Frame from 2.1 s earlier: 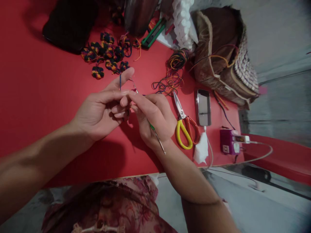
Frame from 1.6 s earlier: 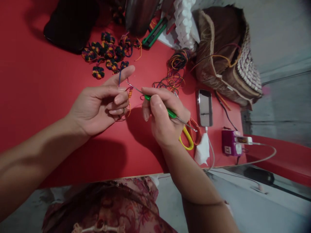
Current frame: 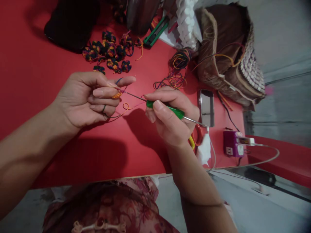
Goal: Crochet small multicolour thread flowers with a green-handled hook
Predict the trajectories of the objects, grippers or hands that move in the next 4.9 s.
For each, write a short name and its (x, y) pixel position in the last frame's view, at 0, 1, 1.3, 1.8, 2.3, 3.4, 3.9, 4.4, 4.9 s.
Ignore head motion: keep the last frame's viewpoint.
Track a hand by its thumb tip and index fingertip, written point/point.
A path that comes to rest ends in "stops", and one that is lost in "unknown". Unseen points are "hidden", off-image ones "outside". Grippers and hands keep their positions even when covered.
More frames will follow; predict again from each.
green-handled crochet hook: hidden (163, 103) (167, 107) (167, 116) (143, 113) (157, 99) (151, 111) (157, 107) (167, 105)
multicolour crochet piece with working thread: (118, 95) (132, 101) (128, 106) (131, 103) (133, 97) (134, 93) (136, 96) (129, 94) (121, 96)
left hand: (115, 84)/(132, 75) (127, 94)/(139, 81) (130, 95)/(143, 83) (137, 93)/(139, 78) (134, 90)/(136, 73) (132, 89)/(138, 73) (135, 93)/(140, 73) (125, 89)/(135, 71) (118, 85)/(132, 74)

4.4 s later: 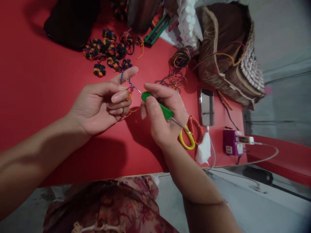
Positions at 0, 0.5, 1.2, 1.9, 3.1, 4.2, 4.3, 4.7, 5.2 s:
green-handled crochet hook: (158, 106) (168, 103) (160, 100) (173, 103) (169, 105) (160, 103) (160, 102) (163, 100) (165, 103)
multicolour crochet piece with working thread: (130, 93) (122, 95) (137, 103) (132, 101) (131, 97) (134, 104) (136, 105) (140, 100) (138, 94)
left hand: (126, 87)/(136, 69) (119, 83)/(132, 73) (136, 95)/(146, 87) (135, 95)/(141, 76) (137, 94)/(140, 72) (138, 94)/(147, 76) (141, 96)/(150, 79) (140, 100)/(149, 78) (143, 90)/(145, 58)
right hand: (144, 99)/(137, 87) (157, 94)/(153, 94) (157, 87)/(148, 92) (162, 91)/(158, 98) (157, 92)/(152, 97) (151, 96)/(145, 97) (154, 97)/(146, 99) (155, 93)/(147, 92) (154, 91)/(150, 88)

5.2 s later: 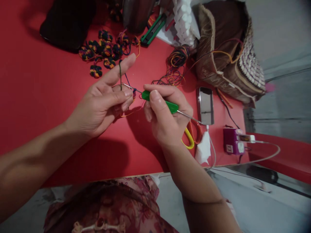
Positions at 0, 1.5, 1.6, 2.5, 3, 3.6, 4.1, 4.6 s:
green-handled crochet hook: (160, 102) (167, 102) (169, 102) (158, 97) (167, 102) (156, 107) (148, 114) (167, 102)
multicolour crochet piece with working thread: (134, 94) (119, 93) (119, 93) (129, 99) (132, 107) (127, 92) (131, 91) (126, 101)
left hand: (138, 90)/(139, 58) (113, 84)/(131, 69) (113, 83)/(129, 67) (129, 93)/(140, 79) (136, 95)/(142, 86) (127, 84)/(133, 74) (133, 84)/(136, 69) (126, 94)/(138, 81)
right hand: (148, 91)/(145, 88) (156, 96)/(140, 94) (161, 93)/(151, 95) (151, 86)/(148, 85) (159, 88)/(154, 99) (145, 103)/(136, 99) (131, 107)/(124, 98) (158, 87)/(152, 95)

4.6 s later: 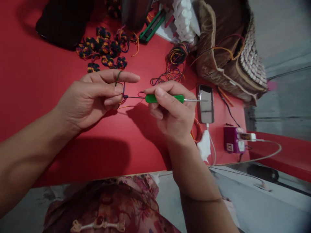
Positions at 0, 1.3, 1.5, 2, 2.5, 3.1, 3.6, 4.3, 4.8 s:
green-handled crochet hook: (165, 99) (149, 105) (141, 109) (154, 100) (158, 99) (165, 101) (153, 96) (160, 98) (160, 103)
multicolour crochet piece with working thread: (124, 99) (129, 92) (128, 91) (122, 87) (116, 89) (115, 99) (126, 101) (128, 103) (126, 96)
left hand: (124, 92)/(136, 78) (130, 85)/(134, 60) (127, 86)/(131, 66) (121, 81)/(125, 63) (117, 81)/(128, 67) (118, 83)/(132, 77) (129, 92)/(140, 88) (131, 92)/(142, 78) (132, 86)/(133, 74)
right hand: (156, 84)/(150, 93) (134, 97)/(129, 91) (124, 102)/(120, 95) (142, 88)/(139, 84) (146, 85)/(141, 86) (158, 85)/(148, 94) (147, 79)/(141, 90) (154, 81)/(147, 94) (147, 93)/(139, 97)

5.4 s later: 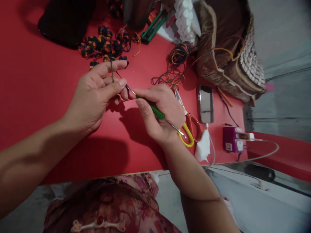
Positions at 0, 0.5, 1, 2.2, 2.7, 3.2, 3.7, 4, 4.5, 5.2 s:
green-handled crochet hook: (151, 107) (142, 111) (165, 98) (147, 103) (162, 100) (169, 98) (153, 95) (158, 94) (167, 97) (161, 97)
multicolour crochet piece with working thread: (127, 89) (129, 85) (127, 91) (133, 90) (126, 84) (120, 91) (128, 95) (132, 97) (128, 102) (133, 102)
left hand: (133, 78)/(128, 64) (135, 79)/(127, 60) (137, 80)/(133, 61) (137, 84)/(133, 57) (124, 64)/(128, 53) (118, 84)/(134, 71) (129, 93)/(142, 79) (135, 89)/(142, 72) (136, 91)/(142, 64) (139, 91)/(144, 76)
right hand: (137, 99)/(129, 100) (124, 103)/(123, 89) (144, 90)/(138, 87) (134, 97)/(130, 85) (152, 87)/(142, 85) (165, 81)/(153, 87) (149, 75)/(139, 87) (155, 76)/(144, 86) (166, 77)/(153, 93) (156, 83)/(148, 94)

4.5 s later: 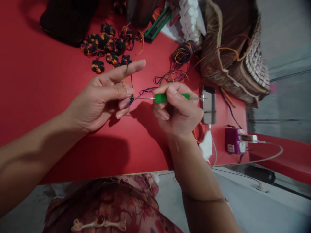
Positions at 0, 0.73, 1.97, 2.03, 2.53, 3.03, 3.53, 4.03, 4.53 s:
green-handled crochet hook: (172, 98) (165, 98) (166, 103) (163, 104) (148, 110) (155, 103) (162, 96) (159, 101) (163, 100)
multicolour crochet piece with working thread: (131, 102) (136, 102) (131, 90) (132, 90) (134, 90) (132, 90) (137, 97) (136, 88) (132, 87)
left hand: (139, 90)/(146, 63) (143, 91)/(148, 75) (137, 80)/(133, 64) (137, 78)/(132, 65) (139, 81)/(136, 58) (136, 81)/(138, 60) (147, 88)/(146, 65) (143, 82)/(137, 50) (131, 78)/(136, 56)
right hand: (171, 76)/(157, 93) (160, 82)/(152, 94) (153, 96)/(141, 94) (152, 96)/(140, 94) (137, 100)/(129, 91) unknown

